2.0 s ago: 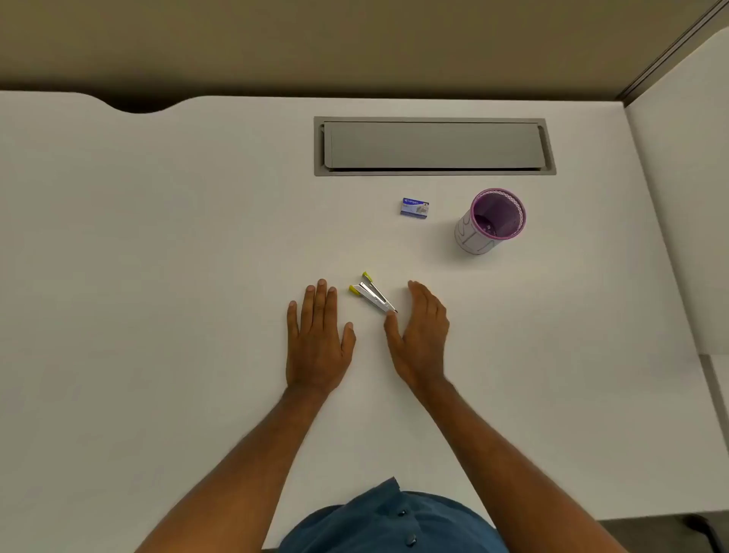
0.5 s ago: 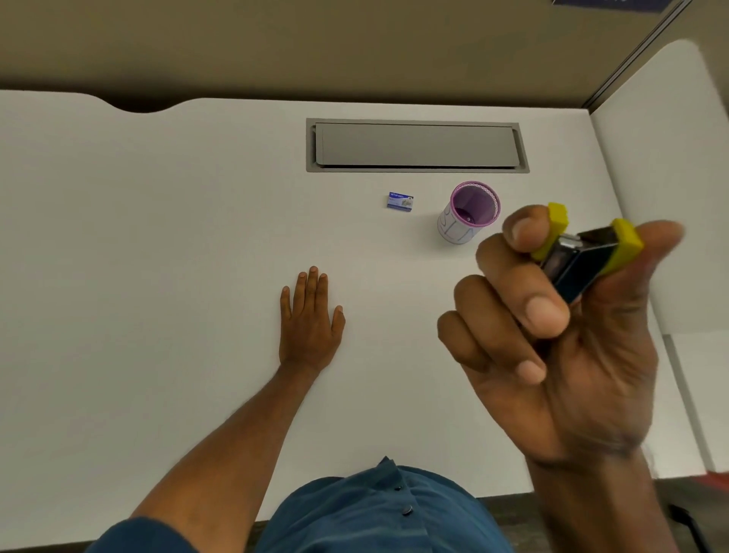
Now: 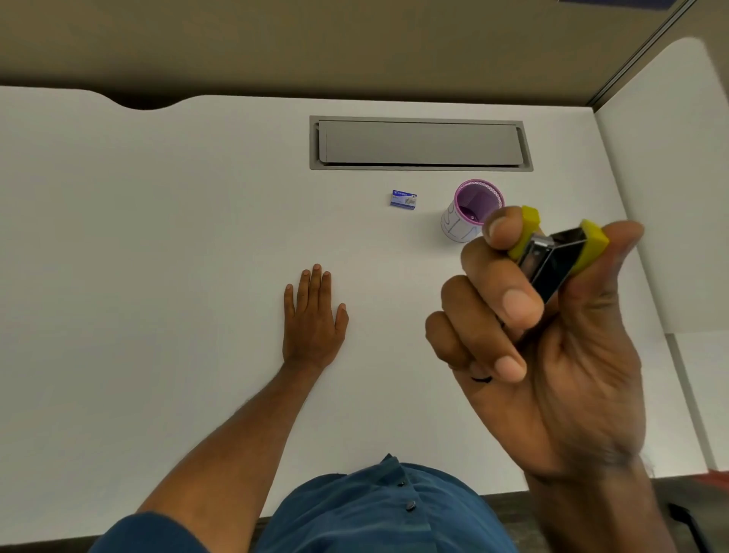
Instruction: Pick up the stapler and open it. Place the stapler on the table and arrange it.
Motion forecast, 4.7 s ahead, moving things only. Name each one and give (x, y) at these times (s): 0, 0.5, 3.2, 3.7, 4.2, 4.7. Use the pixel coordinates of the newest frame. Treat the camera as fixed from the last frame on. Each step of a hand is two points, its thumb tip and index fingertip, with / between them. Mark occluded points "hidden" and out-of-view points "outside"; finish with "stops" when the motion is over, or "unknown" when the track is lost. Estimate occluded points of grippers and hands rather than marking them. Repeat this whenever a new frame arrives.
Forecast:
metal stapler with yellow tips: hidden (498, 279) (386, 347) (391, 359) (386, 369) (377, 362)
left hand: (337, 306)/(320, 276) (338, 306)/(321, 277) (364, 270)/(391, 288) (379, 280)/(438, 290) (376, 290)/(430, 314) (364, 285)/(389, 312)

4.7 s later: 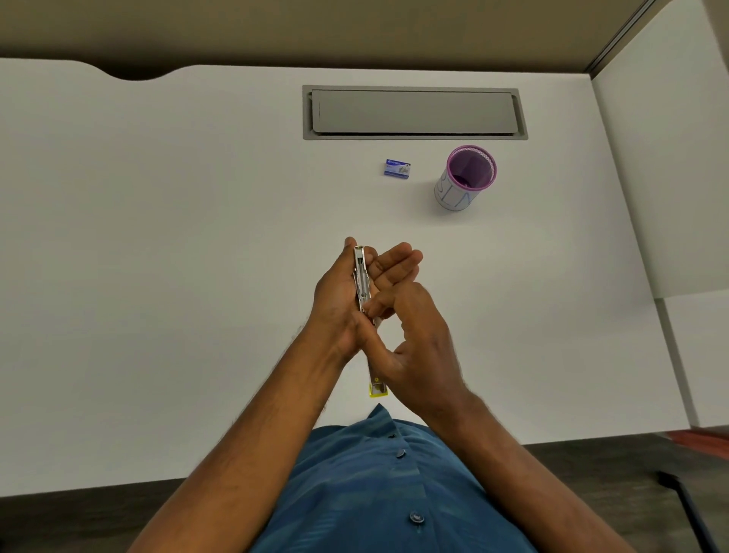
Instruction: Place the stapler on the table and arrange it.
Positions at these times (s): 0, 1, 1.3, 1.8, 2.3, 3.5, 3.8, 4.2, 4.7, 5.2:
metal stapler with yellow tips: (367, 314) (364, 321) (367, 326) (367, 311) (362, 304) (374, 302) (385, 288) (405, 283) (410, 292) (391, 301)
left hand: (354, 242)/(377, 265) (344, 254)/(373, 265) (351, 257)/(361, 268) (361, 258)/(362, 263) (354, 255)/(354, 260) (362, 261)/(367, 282) (333, 260)/(352, 267) (329, 279)/(336, 259) (331, 284)/(337, 264) (373, 290)/(378, 284)
right hand: (361, 314)/(371, 308) (375, 297)/(360, 268) (372, 294)/(357, 276) (370, 293)/(357, 288) (362, 296)/(357, 294) (370, 303)/(370, 301) (386, 296)/(384, 297) (407, 295)/(405, 298) (412, 302)/(406, 306) (394, 307)/(386, 311)

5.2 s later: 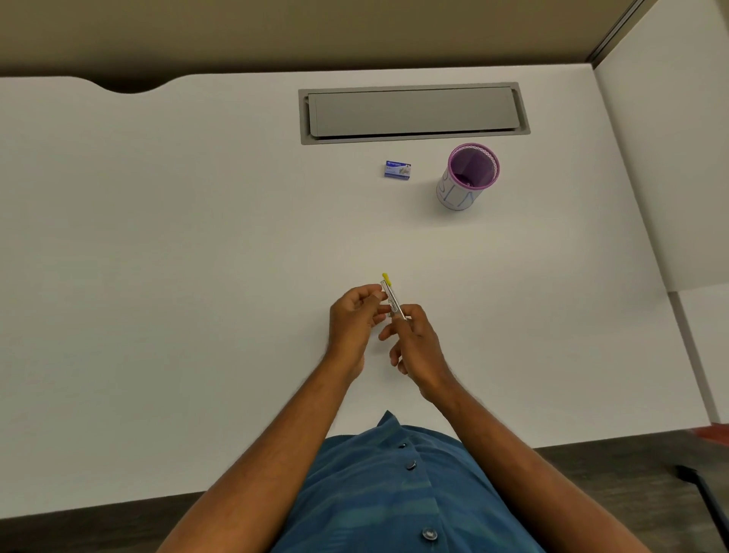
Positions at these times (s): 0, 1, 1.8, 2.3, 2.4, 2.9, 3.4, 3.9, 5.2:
metal stapler with yellow tips: (396, 306) (402, 325) (406, 336) (412, 349) (413, 349) (407, 332) (397, 302) (382, 311) (379, 312)
left hand: (378, 295)/(383, 289) (394, 309)/(395, 299) (397, 316)/(398, 303) (396, 339)/(399, 337) (395, 339)/(399, 338) (388, 341)/(391, 346) (377, 337)/(382, 339) (367, 306)/(374, 301) (369, 295)/(370, 290)
right hand: (400, 312)/(392, 316) (406, 305)/(395, 343) (409, 318)/(399, 352) (412, 339)/(399, 357) (413, 336)/(401, 352) (407, 327)/(397, 334) (398, 313)/(400, 320) (389, 327)/(393, 328) (377, 327)/(388, 336)

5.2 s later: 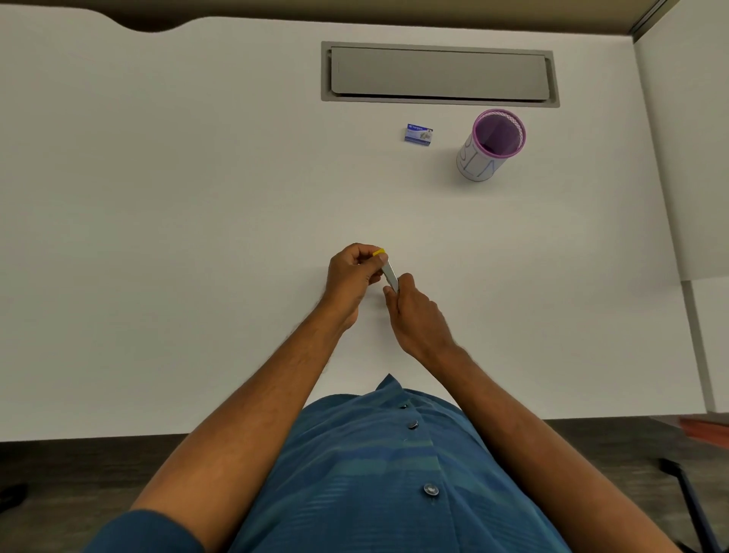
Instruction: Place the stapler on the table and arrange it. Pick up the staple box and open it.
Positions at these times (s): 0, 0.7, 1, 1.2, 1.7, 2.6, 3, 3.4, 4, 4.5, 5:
metal stapler with yellow tips: (390, 275) (377, 275) (383, 268) (383, 276) (402, 273) (402, 276) (396, 275) (384, 294) (356, 268) stops
left hand: (381, 257)/(382, 253) (341, 238)/(371, 248) (345, 237)/(377, 248) (345, 239)/(377, 249) (374, 259)/(378, 256) (359, 243)/(380, 255) (370, 249)/(383, 253) (375, 262)/(375, 261) (348, 246)/(347, 247) stops
right hand: (386, 289)/(396, 299) (387, 281)/(395, 289) (388, 281)/(395, 288) (392, 282)/(398, 291) (405, 281)/(410, 293) (401, 287)/(406, 297) (393, 280)/(392, 297) (386, 268)/(359, 285) (359, 295)/(352, 305) (357, 294)/(371, 307) (361, 297)/(371, 307)

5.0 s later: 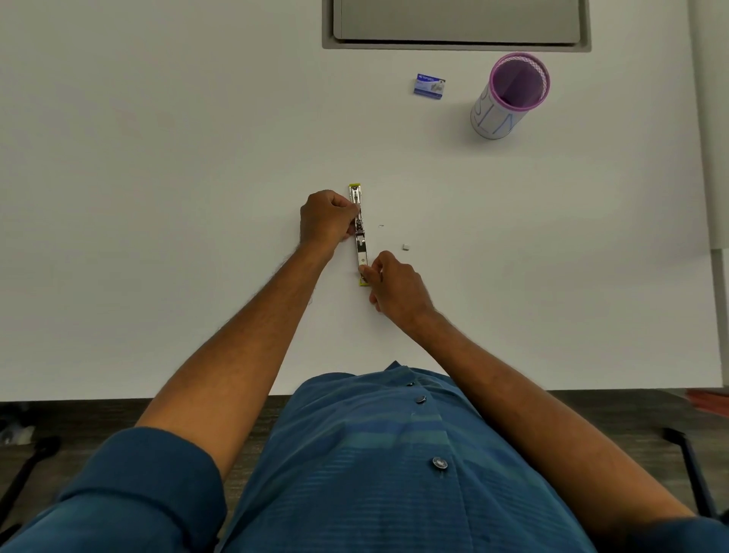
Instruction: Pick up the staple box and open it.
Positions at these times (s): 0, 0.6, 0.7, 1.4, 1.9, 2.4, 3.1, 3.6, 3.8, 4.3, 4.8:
left hand: (352, 207)/(350, 211) (332, 229)/(321, 202) (332, 229)/(321, 201) (332, 230)/(321, 201) (333, 230)/(320, 200) (332, 229)/(320, 200) (334, 229)/(323, 200) (433, 147)/(418, 117) (484, 139)/(459, 91) (527, 114)/(485, 77) (520, 111)/(484, 72)
right hand: (364, 264)/(375, 275) (407, 259)/(412, 239) (407, 258)/(409, 240) (418, 230)/(417, 229) (381, 231)/(382, 226) (385, 227)/(384, 229) (418, 202)/(418, 200) (545, 85)/(533, 82) (543, 74)/(532, 72) (509, 73)/(509, 69) (505, 79)/(506, 73)

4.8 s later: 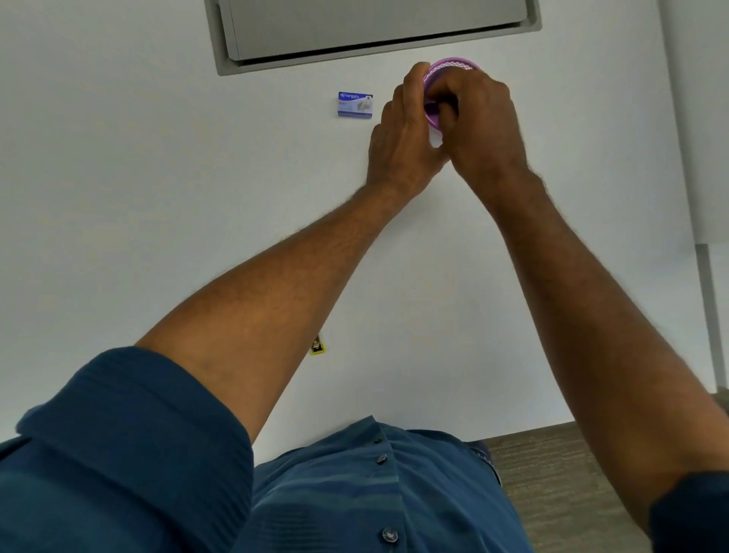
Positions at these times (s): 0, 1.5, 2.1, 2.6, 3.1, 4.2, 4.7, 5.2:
small blue staple box: (354, 105) (346, 114) (324, 188) (332, 301) (341, 320) (339, 367) (340, 365) (344, 362)
left hand: (463, 131)/(415, 84) (271, 178)/(253, 150) (253, 170)/(265, 161) (317, 285)/(344, 269) (310, 298)/(358, 302) (319, 326)/(361, 351) (330, 329)/(362, 371) (326, 322)/(363, 363)
right hand: (437, 97)/(439, 87) (366, 126)/(353, 98) (326, 206)/(336, 186) (331, 335)/(342, 301) (347, 350)/(354, 325) (344, 346)/(337, 326) (352, 333)/(339, 325) (359, 328)/(346, 326)

